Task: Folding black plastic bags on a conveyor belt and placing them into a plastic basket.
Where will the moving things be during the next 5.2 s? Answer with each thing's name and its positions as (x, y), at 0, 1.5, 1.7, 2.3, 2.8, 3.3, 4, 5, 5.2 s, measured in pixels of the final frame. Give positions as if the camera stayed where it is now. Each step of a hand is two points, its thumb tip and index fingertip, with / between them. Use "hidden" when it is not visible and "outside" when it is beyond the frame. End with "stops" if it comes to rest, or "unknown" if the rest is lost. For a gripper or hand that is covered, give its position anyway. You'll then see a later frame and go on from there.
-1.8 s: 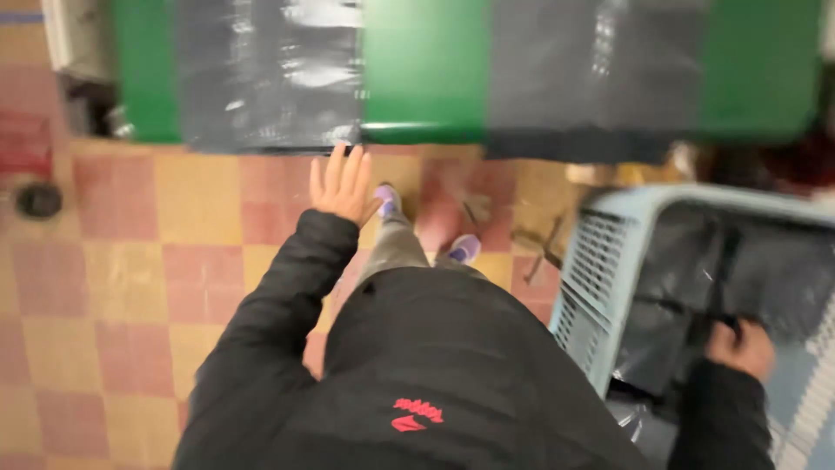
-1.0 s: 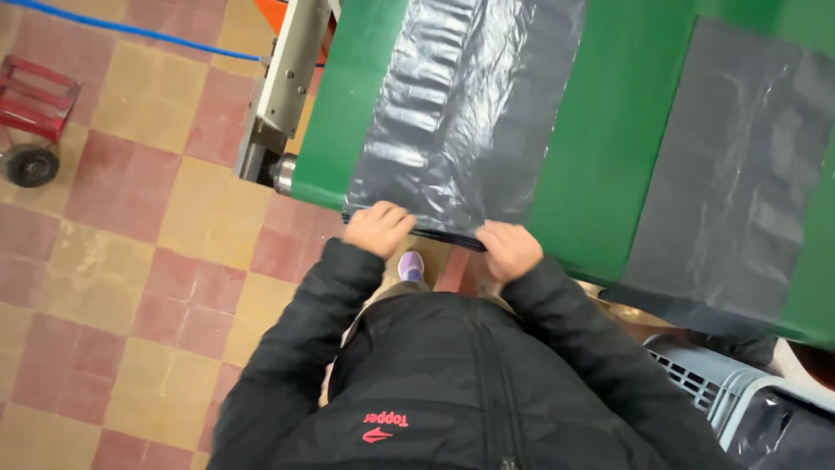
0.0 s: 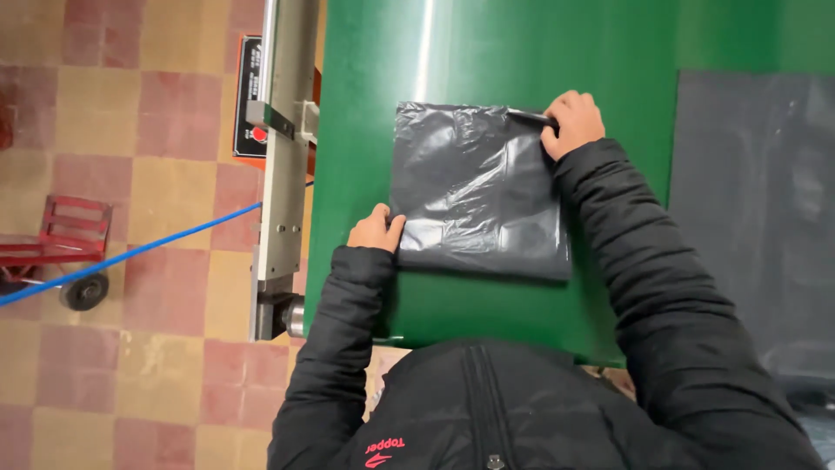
black plastic bag: (480, 191) (454, 256) (458, 250) (472, 248) (504, 231) stops
black plastic bag: (759, 228) (759, 228) (759, 228) (759, 228) (786, 227) (815, 247) (731, 203) (747, 227) (768, 244)
left hand: (403, 218)/(386, 219) (388, 300)/(387, 292) (411, 320)/(404, 309) (442, 239)/(420, 237) (697, 342)/(736, 338) (779, 323)/(780, 313) (696, 121)/(679, 111) (668, 186)/(646, 159) (692, 278)/(716, 250)
right hand: (545, 128)/(549, 115) (444, 320)/(432, 296) (424, 319)/(413, 300) (513, 316)/(502, 298) (721, 334)/(715, 319) outside (825, 143)/outside (813, 288)/(817, 277) (814, 294)/(819, 284)

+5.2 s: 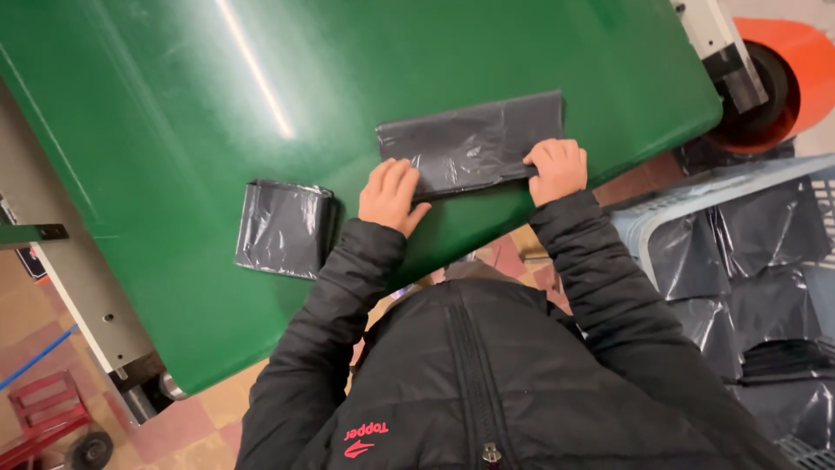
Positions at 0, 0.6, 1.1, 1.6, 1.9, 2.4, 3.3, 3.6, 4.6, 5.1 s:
black plastic bag: (283, 228) (283, 228) (283, 228) (303, 210) (292, 217) (334, 239) hidden hidden hidden hidden
black plastic bag: (470, 145) (511, 142) (510, 155) (225, 221) (222, 225) (397, 264) hidden hidden hidden hidden
black plastic bag: hidden hidden hidden hidden hidden hidden (192, 150) (192, 150) (209, 250) (228, 264)
left hand: (423, 200)/(413, 166) (483, 141)/(484, 154) (489, 148)/(477, 138) (251, 208)/(229, 196) (253, 204)/(222, 195) (331, 246)/(324, 224) (432, 286)/(427, 270) (396, 303)/(375, 276) (310, 345)/(297, 338) (274, 377)/(264, 365)
right hand: (537, 172)/(530, 161) (503, 203)/(492, 194) (532, 189)/(545, 186) (308, 221)/(310, 188) (286, 225)/(301, 191) (361, 259)/(383, 194) (752, 325)/(813, 327) (554, 295)/(579, 257) (346, 328)/(325, 306) (365, 342)/(341, 344)

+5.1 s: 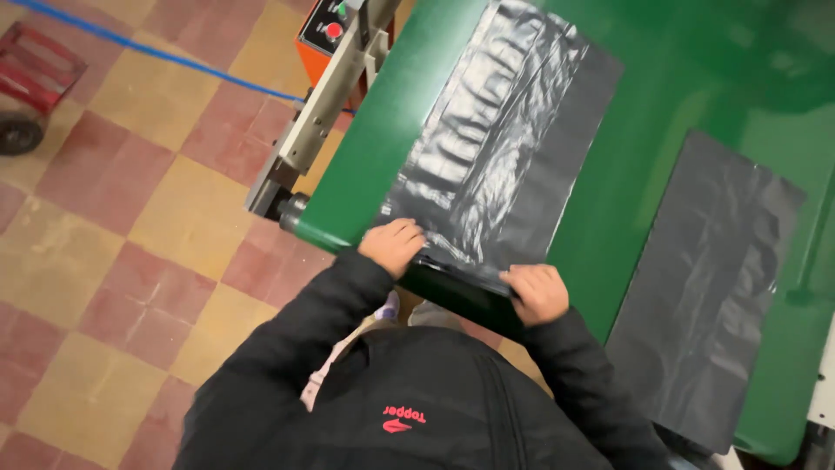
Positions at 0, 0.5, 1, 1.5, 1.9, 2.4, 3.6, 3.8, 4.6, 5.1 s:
black plastic bag: (502, 150) (494, 152) (505, 129) (493, 124) (485, 148) (487, 168) (487, 191) stops
black plastic bag: (705, 287) (705, 287) (705, 287) (705, 287) (705, 287) (705, 287) (784, 197) (776, 200) (754, 182) (795, 148)
left hand: (413, 259)/(420, 243) (448, 98)/(451, 96) (469, 72)/(456, 67) (515, 136)/(518, 117) (429, 96)/(443, 106) (453, 197)/(449, 192) (621, 316)/(656, 297) (658, 306)/(671, 301) (631, 158)/(614, 154) (707, 202)/(706, 179)
right hand: (514, 290)/(504, 276) (583, 159)/(585, 158) (568, 98)/(574, 88) (555, 104)/(558, 94) (525, 191)/(521, 185) (476, 210)/(470, 179) (634, 352)/(651, 334) (676, 361)/(699, 347) (748, 202)/(773, 192) (734, 181)/(747, 171)

